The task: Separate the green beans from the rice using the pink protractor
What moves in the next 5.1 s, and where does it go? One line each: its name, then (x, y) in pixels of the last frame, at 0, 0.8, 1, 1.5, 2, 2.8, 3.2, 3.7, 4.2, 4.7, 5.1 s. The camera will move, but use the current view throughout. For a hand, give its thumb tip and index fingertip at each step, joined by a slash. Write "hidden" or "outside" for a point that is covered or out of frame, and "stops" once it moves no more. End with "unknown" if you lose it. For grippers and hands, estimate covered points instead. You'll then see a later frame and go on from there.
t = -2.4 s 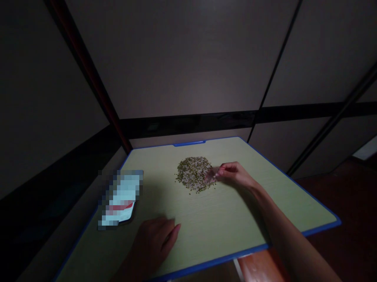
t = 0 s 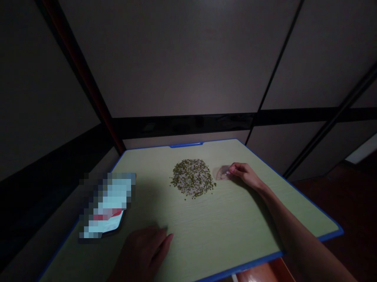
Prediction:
translucent pink protractor: (223, 173) (220, 178) (221, 178) (221, 180) (224, 172) (205, 185) (207, 178) (219, 177) (222, 179) (223, 181) (218, 182)
right hand: (227, 170)/(232, 174) (225, 172)/(231, 179) (225, 173)/(231, 179) (224, 175)/(231, 181) (228, 167)/(233, 174) (211, 181)/(212, 186) (214, 174)/(216, 179) (225, 172)/(230, 178) (227, 174)/(232, 180) (226, 177)/(232, 183) (223, 180)/(229, 186)

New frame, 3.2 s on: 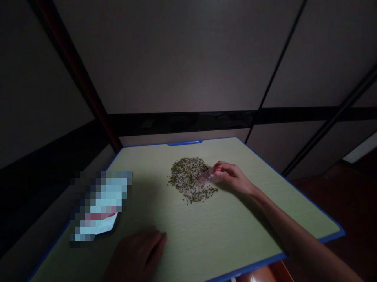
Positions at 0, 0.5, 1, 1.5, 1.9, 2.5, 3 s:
translucent pink protractor: (206, 176) (219, 176) (222, 177) (222, 180) (218, 181) (196, 190) (175, 200)
right hand: (214, 172)/(216, 178) (226, 171)/(230, 177) (227, 173)/(232, 178) (227, 176)/(232, 181) (223, 178)/(229, 184) (201, 186)/(210, 193) (179, 197)/(189, 203)

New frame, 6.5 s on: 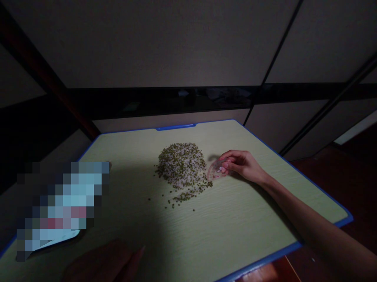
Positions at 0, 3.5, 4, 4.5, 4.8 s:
translucent pink protractor: (217, 169) (214, 172) (214, 172) (216, 177) (214, 178)
right hand: (221, 165)/(220, 162) (220, 169)/(218, 165) (218, 169)/(216, 164) (219, 171)/(217, 167) (219, 172)/(216, 169)

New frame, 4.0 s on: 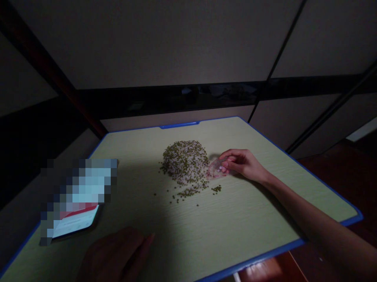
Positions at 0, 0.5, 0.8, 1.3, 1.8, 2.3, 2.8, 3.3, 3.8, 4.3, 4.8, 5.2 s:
translucent pink protractor: (217, 168) (219, 173) (218, 175) (217, 168) (217, 168) (215, 168) (215, 166) (214, 166) (214, 167) (215, 169) (215, 173) (218, 176)

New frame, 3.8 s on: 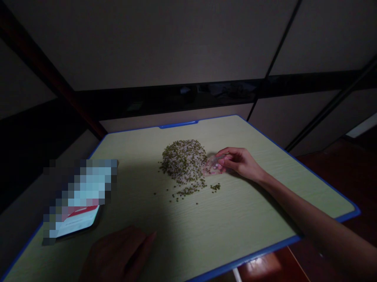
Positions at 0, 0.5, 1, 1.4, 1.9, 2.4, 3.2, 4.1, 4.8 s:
translucent pink protractor: (213, 165) (214, 168) (214, 172) (216, 175) (215, 179) (215, 174) (218, 167) (217, 164) (216, 169)
right hand: (218, 163)/(217, 159) (218, 165)/(216, 161) (219, 166)/(217, 163) (220, 169)/(218, 165) (218, 172)/(216, 169) (220, 169)/(217, 165) (222, 164)/(220, 159) (220, 162)/(218, 157) (220, 165)/(219, 160)

